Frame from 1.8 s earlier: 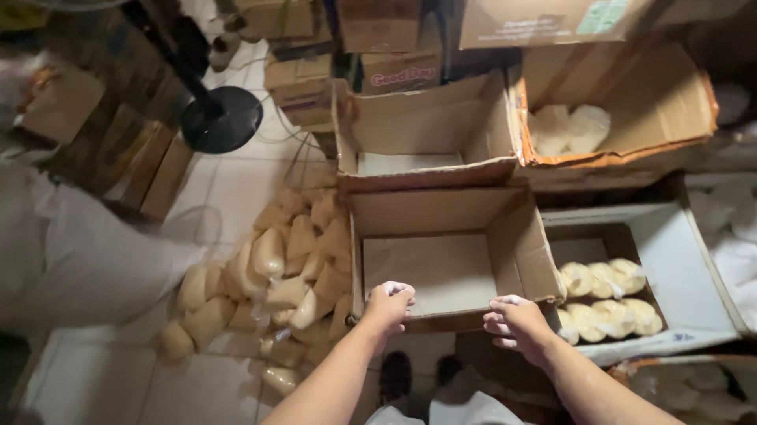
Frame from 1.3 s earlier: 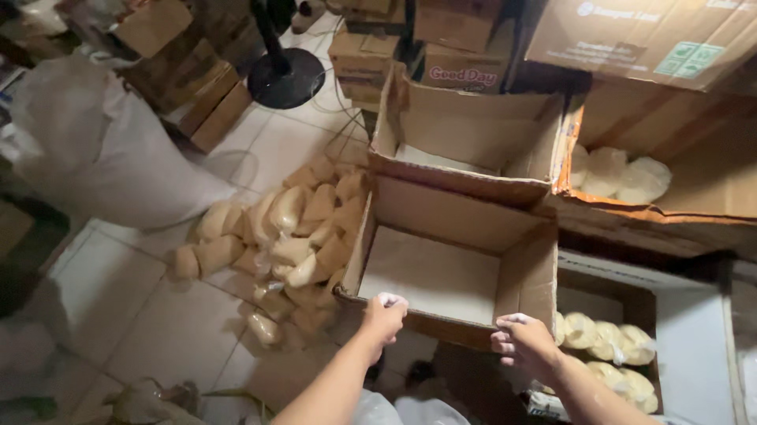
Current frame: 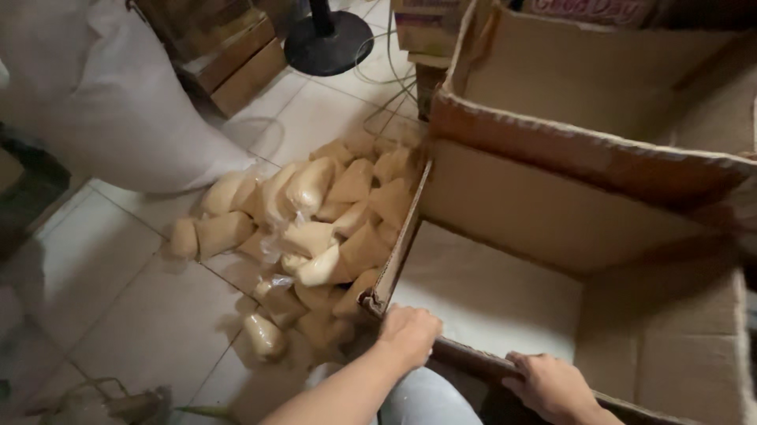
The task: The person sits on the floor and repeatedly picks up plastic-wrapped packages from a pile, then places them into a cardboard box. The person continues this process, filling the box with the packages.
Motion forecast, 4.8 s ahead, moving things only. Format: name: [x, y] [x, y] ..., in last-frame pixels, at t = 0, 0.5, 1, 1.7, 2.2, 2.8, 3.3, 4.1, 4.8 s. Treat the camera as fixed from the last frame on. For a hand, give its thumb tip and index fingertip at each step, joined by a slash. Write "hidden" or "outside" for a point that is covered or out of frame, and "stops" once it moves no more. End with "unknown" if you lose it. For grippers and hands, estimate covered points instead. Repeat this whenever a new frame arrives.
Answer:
open cardboard box with white liner: [550, 289] [517, 273] [514, 276] [518, 285] [521, 290] [507, 296] [478, 310] [496, 309] [496, 361]
small plastic-wrapped beige package: [319, 267] [319, 267] [319, 267] [319, 267] [319, 267] [319, 267] [324, 262] [331, 254] [410, 238]
left hand: [425, 344]/[427, 340] [434, 336]/[434, 336] [434, 339]/[436, 340] [441, 338]/[449, 333] [442, 347]/[450, 331] [441, 348]/[442, 332] [347, 263]/[345, 259] [327, 272]/[328, 249] [418, 274]/[395, 222]
right hand: [508, 382]/[509, 363] [509, 372]/[511, 350] [517, 378]/[524, 357] [502, 364]/[512, 342] [492, 369]/[495, 347] [448, 354]/[450, 335] [376, 318]/[390, 307] [376, 316]/[394, 317] [395, 325]/[414, 254]

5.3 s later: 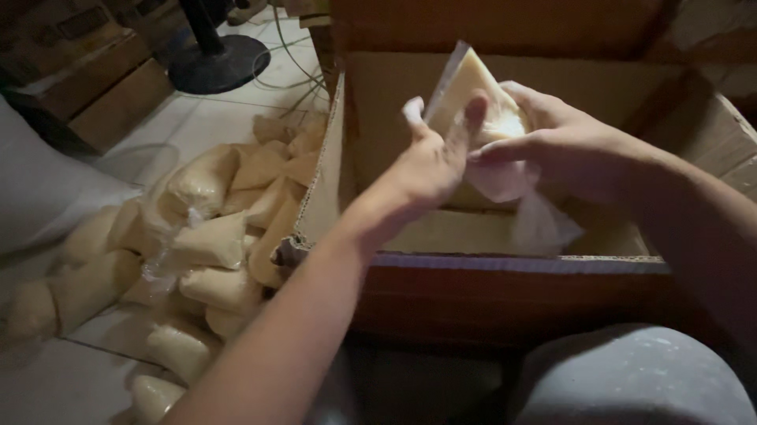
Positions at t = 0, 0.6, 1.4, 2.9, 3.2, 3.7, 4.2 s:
open cardboard box with white liner: [520, 213] [484, 211] [445, 245] [449, 223] [467, 215] [478, 235] [478, 235]
small plastic-wrapped beige package: [475, 112] [550, 176] [561, 298] hidden [580, 328] [580, 328] hidden
left hand: [485, 109]/[474, 146] [561, 309]/[540, 289] [515, 339]/[535, 306] [518, 334]/[544, 307] [535, 337]/[536, 306] [469, 227]/[443, 206] [420, 251]/[407, 229]
right hand: [479, 160]/[471, 105] [542, 189]/[540, 166] [562, 329]/[544, 316] [589, 343]/[563, 333] [588, 325]/[559, 316] [580, 317]/[550, 306] [579, 335]/[560, 323]

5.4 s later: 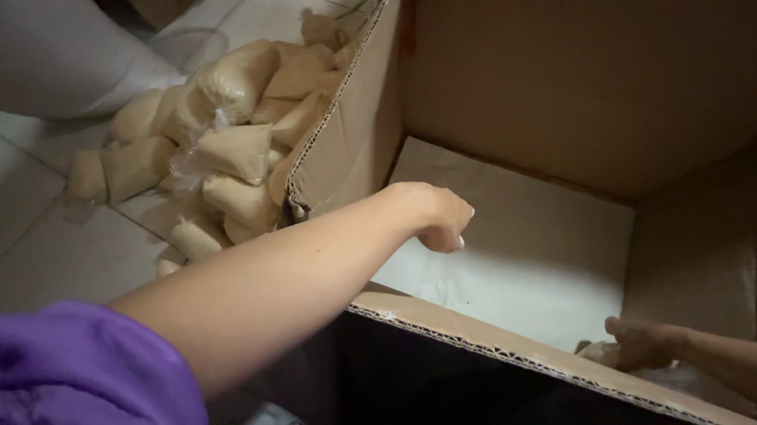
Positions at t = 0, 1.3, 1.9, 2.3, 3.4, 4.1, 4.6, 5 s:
small plastic-wrapped beige package: [603, 354] [628, 362] [548, 302] [551, 226] [526, 36] [88, 15] [264, 82] [240, 82]
left hand: [454, 246]/[452, 227] [458, 224]/[440, 216] [492, 275]/[515, 194] [556, 245]/[587, 148] [560, 51]/outside [211, 18]/outside [306, 93]/[273, 56] [300, 98]/[276, 76]
right hand: [597, 359]/[604, 340] [598, 308]/[582, 282] [601, 309]/[568, 299] [609, 150]/[569, 88] outside [213, 8]/outside [300, 99]/[321, 35] [323, 114]/[342, 58]

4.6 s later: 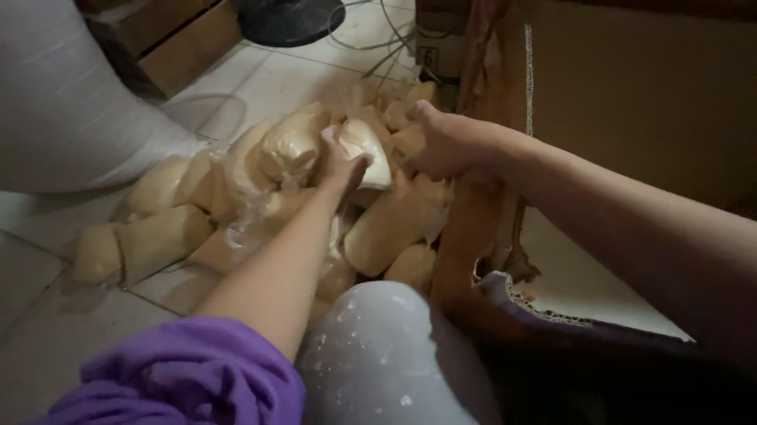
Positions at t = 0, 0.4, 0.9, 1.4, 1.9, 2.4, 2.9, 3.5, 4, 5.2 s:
small plastic-wrapped beige package: [367, 153] [363, 156] [357, 165] [357, 165] [357, 165] [357, 165] [357, 165] [357, 165] [357, 165] hidden
large plastic-wrapped beige package: [388, 224] [388, 224] [405, 224] [405, 213] [410, 210] [404, 164] [370, 82] [385, 76] [366, 106] [296, 168]
left hand: [370, 158]/[335, 125] [371, 163]/[348, 144] [400, 223]/[385, 204] [397, 246]/[376, 213] [400, 241]/[385, 205] [398, 196]/[368, 165] [357, 44]/[365, 66] [324, 61]/[363, 82] [293, 135]/[307, 144] [241, 224]/[235, 221]
right hand: [409, 169]/[419, 109] [425, 181]/[432, 128] [420, 182]/[429, 131] [425, 183]/[431, 131] [424, 182]/[433, 128] [412, 150]/[438, 100] [398, 64]/[393, 99] [414, 87]/[398, 90] [394, 114]/[396, 127] [319, 159]/[348, 181]

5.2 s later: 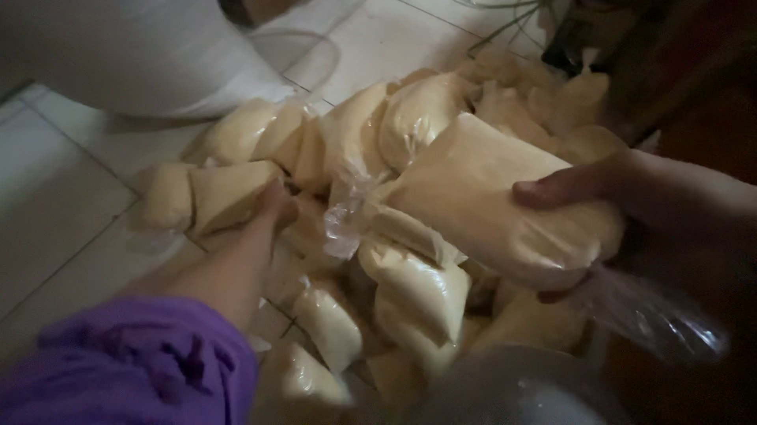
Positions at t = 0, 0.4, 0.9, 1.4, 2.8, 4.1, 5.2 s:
open cardboard box with white liner: [698, 272] [698, 272] [698, 272] [698, 272] [698, 272] [698, 272] [728, 399]
large plastic-wrapped beige package: [497, 201] [484, 185] [500, 173] [506, 164] outside outside [654, 416]
large plastic-wrapped beige package: [234, 196] [226, 184] [231, 185] [213, 200] outside outside outside
left hand: [296, 192]/[289, 186] [287, 198]/[279, 186] [277, 210]/[274, 195] [264, 201]/[255, 209] [556, 148]/[568, 173] outside outside
right hand: [518, 189]/[525, 222] [500, 178]/[501, 213] [521, 170]/[517, 205] [522, 165]/[517, 200] outside outside [648, 419]/[615, 371]

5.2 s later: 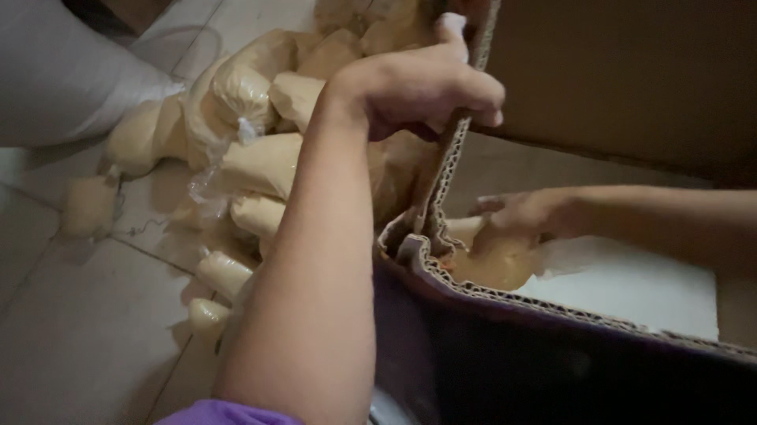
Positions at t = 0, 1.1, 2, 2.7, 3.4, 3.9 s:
open cardboard box with white liner: [580, 224] [579, 231] [588, 204] [655, 143] stops
large plastic-wrapped beige package: [491, 254] [466, 287] hidden hidden hidden hidden
left hand: [494, 108]/[462, 41] [490, 112]/[471, 58] [500, 108]/[475, 48] [559, 66]/[459, 18] [401, 165]/[396, 107] [291, 168]/[286, 116]
right hand: [473, 256]/[467, 230] [461, 288]/[451, 283] [456, 253]/[455, 250] [568, 247]/[533, 198] [559, 220]/[550, 184] [557, 222]/[560, 190]

